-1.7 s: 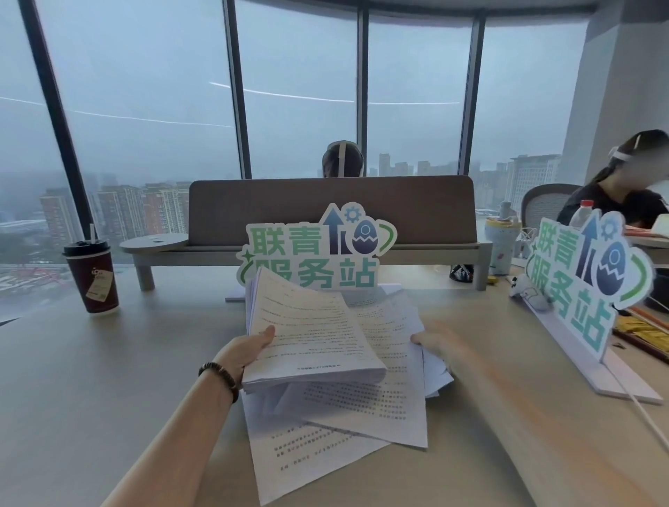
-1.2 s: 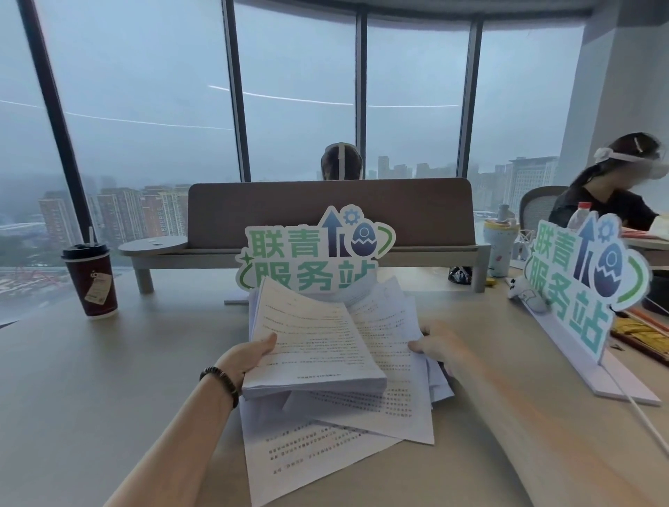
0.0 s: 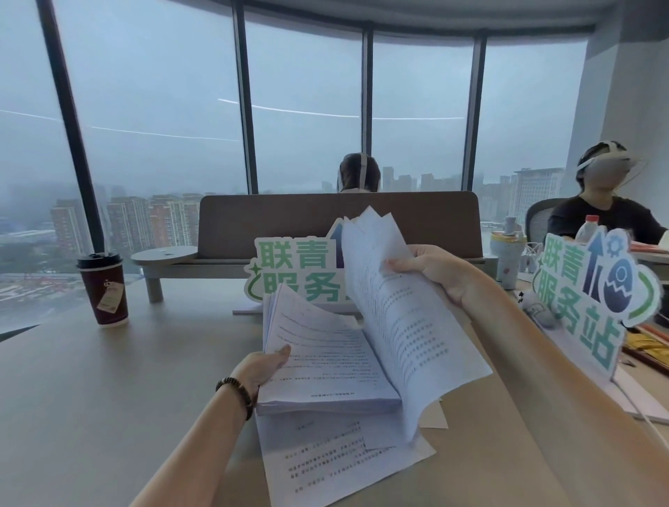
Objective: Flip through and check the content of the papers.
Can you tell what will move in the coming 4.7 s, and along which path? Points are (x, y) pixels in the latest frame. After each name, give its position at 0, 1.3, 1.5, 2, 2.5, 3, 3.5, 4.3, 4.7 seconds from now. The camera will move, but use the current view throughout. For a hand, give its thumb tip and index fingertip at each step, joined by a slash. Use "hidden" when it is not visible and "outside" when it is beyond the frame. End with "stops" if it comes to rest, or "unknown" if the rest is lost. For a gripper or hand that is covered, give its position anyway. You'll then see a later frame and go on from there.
thick stack of printed papers: (324, 358) (285, 336) (288, 336) (347, 354) (348, 346) (344, 281) (349, 292) (352, 300) (351, 308)
bunch of loose printed sheets: (410, 314) (356, 357) (363, 357) (356, 357) (354, 348) (355, 268) (355, 281) hidden hidden
left hand: (292, 349)/(289, 363) (295, 342)/(300, 348) (308, 343)/(309, 354) (294, 315)/(320, 337) (314, 347)/(320, 339) (312, 307)/(316, 292) (314, 305)/(320, 303) (314, 307)/(323, 304) (321, 312)/(326, 308)
right hand: (383, 267)/(379, 264) (394, 329)/(392, 335) (394, 324)/(392, 331) (383, 344)/(377, 334) (387, 329)/(378, 320) (392, 277)/(389, 259) (390, 242)/(441, 187) (330, 225)/(321, 181) (311, 247)/(306, 203)

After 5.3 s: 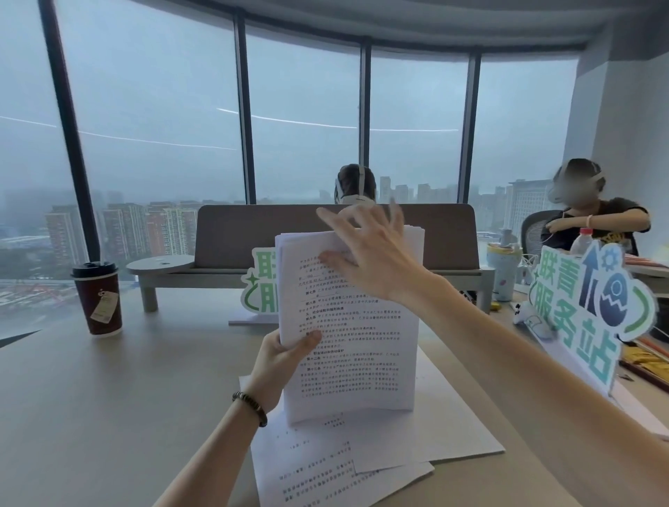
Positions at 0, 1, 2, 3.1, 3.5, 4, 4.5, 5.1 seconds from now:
thick stack of printed papers: (350, 324) (346, 317) (311, 358) (310, 352) (325, 363) (320, 356) (321, 362) (323, 395)
bunch of loose blank and printed sheets: (361, 439) (361, 439) (382, 434) (382, 423) (375, 443) (377, 440) (435, 402) (375, 328)
left hand: (318, 337)/(321, 326) (317, 331)/(318, 339) (279, 357)/(282, 366) (276, 354)/(284, 361) (292, 356)/(302, 364) (289, 353)/(299, 359) (287, 356)/(298, 363) (301, 344)/(299, 359)
right hand: (322, 250)/(325, 204) (372, 326)/(374, 321) (412, 379)/(423, 352) (416, 360)/(416, 361) (401, 380)/(406, 370) (391, 380)/(398, 371) (409, 316)/(417, 324) (412, 292)/(416, 300)

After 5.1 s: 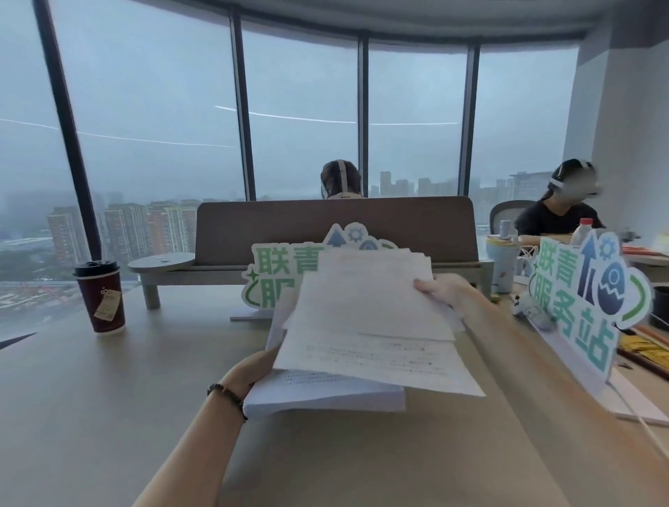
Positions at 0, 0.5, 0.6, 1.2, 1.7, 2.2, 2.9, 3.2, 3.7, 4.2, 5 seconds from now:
thick stack of printed papers: (324, 387) (334, 406) (331, 401) (348, 361) (353, 359) (360, 319) (350, 307) (350, 308) (355, 312) (350, 299) (348, 312)
bunch of loose blank and printed sheets: (371, 319) (368, 359) (371, 354) (364, 355) (357, 353) hidden hidden hidden hidden hidden hidden
left hand: (301, 337)/(300, 353) (317, 372)/(321, 369) (312, 366)/(315, 366) (304, 341)/(309, 355) (319, 343)/(320, 352) (316, 332)/(322, 327) (280, 299)/(311, 292) (269, 298)/(308, 290) (293, 298)/(318, 302) (319, 313)/(320, 311) (312, 319)/(322, 316)
right hand: (410, 284)/(415, 292) (438, 326)/(438, 328) (445, 327)/(446, 329) (407, 351)/(403, 350) (394, 339)/(392, 337) (400, 309)/(404, 286) (391, 288)/(404, 259) (391, 289)/(405, 261) (385, 305)/(418, 265) (387, 301)/(413, 263) (386, 242)/(381, 212)

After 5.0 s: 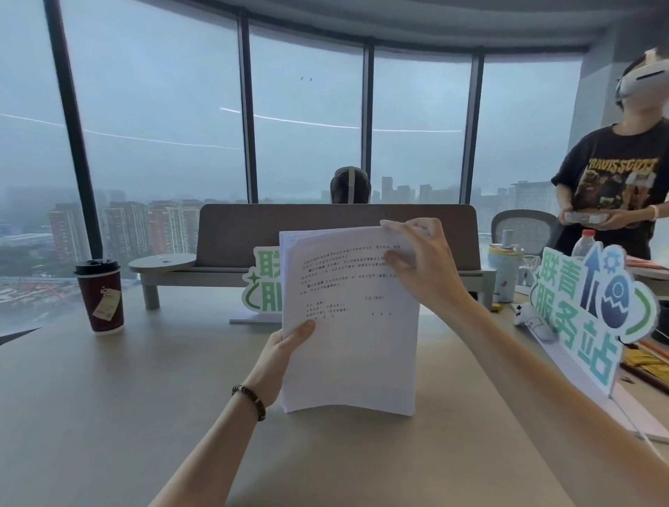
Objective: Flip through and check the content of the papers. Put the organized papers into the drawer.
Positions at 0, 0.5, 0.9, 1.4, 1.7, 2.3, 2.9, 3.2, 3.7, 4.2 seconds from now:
thick stack of printed papers: (350, 319) (350, 320) (355, 320) (345, 314) (349, 322) (360, 318) (361, 310) (358, 310) (339, 326) (334, 334)
left hand: (314, 325)/(324, 322) (321, 335)/(327, 335) (324, 327)/(321, 348) (322, 338)/(326, 338) (320, 338)/(324, 338) (270, 301)/(315, 305) (319, 330)/(328, 329) (320, 329)/(317, 324) (286, 320)/(289, 318) (286, 330)/(287, 330)
right hand: (390, 249)/(386, 218) (392, 253)/(394, 206) (374, 306)/(379, 301) (370, 315)/(374, 302) (377, 307)/(373, 313) (393, 315)/(388, 319) (387, 311)/(384, 314) (387, 311)/(382, 313) (407, 327)/(408, 303) (392, 330)/(401, 318)

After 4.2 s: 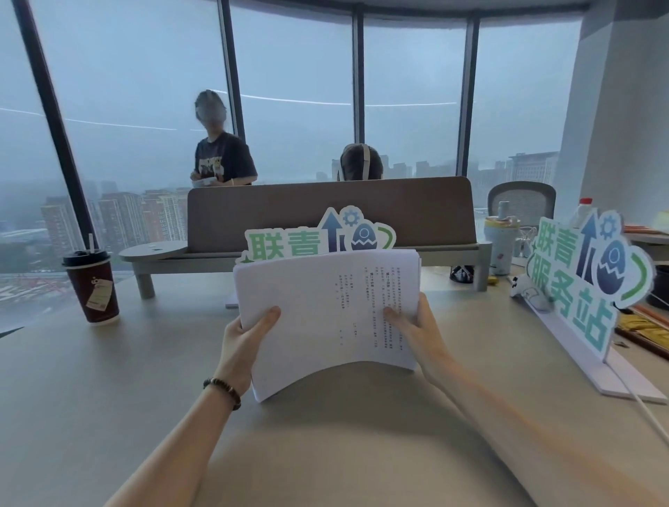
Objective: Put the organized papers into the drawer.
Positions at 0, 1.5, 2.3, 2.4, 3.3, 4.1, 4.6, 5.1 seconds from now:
thick stack of printed papers: (328, 314) (332, 292) (342, 296) (339, 299) (329, 294) (320, 300) (331, 302) (342, 287)
left hand: (279, 311)/(280, 312) (296, 302)/(298, 304) (286, 276)/(309, 283) (302, 296)/(311, 291) (305, 307)/(306, 306) (298, 307)/(298, 306) (258, 276)/(298, 285) (316, 303)/(321, 305)
right hand: (386, 307)/(396, 295) (394, 279)/(389, 287) (390, 269)/(385, 264) (387, 271)/(383, 266) (355, 290)/(355, 295) (345, 300)/(349, 299) (357, 300)/(355, 298) (364, 287)/(374, 293)

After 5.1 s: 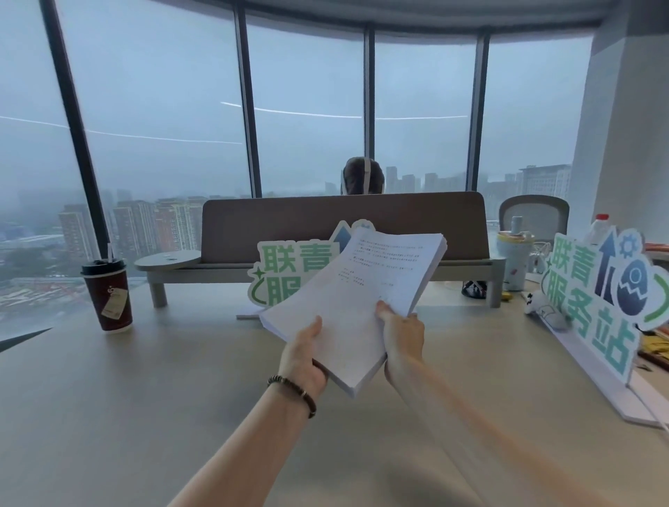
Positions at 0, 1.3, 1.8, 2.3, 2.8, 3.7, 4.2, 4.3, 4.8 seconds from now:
thick stack of printed papers: (355, 301) (304, 327) (259, 342) (134, 379) outside outside outside outside outside
left hand: (329, 317)/(334, 319) (256, 316)/(258, 318) unknown
right hand: (377, 302)/(387, 309) (355, 301)/(353, 299) (311, 310)/(308, 305) (211, 333)/(208, 330) (19, 412)/(13, 422) outside outside outside outside

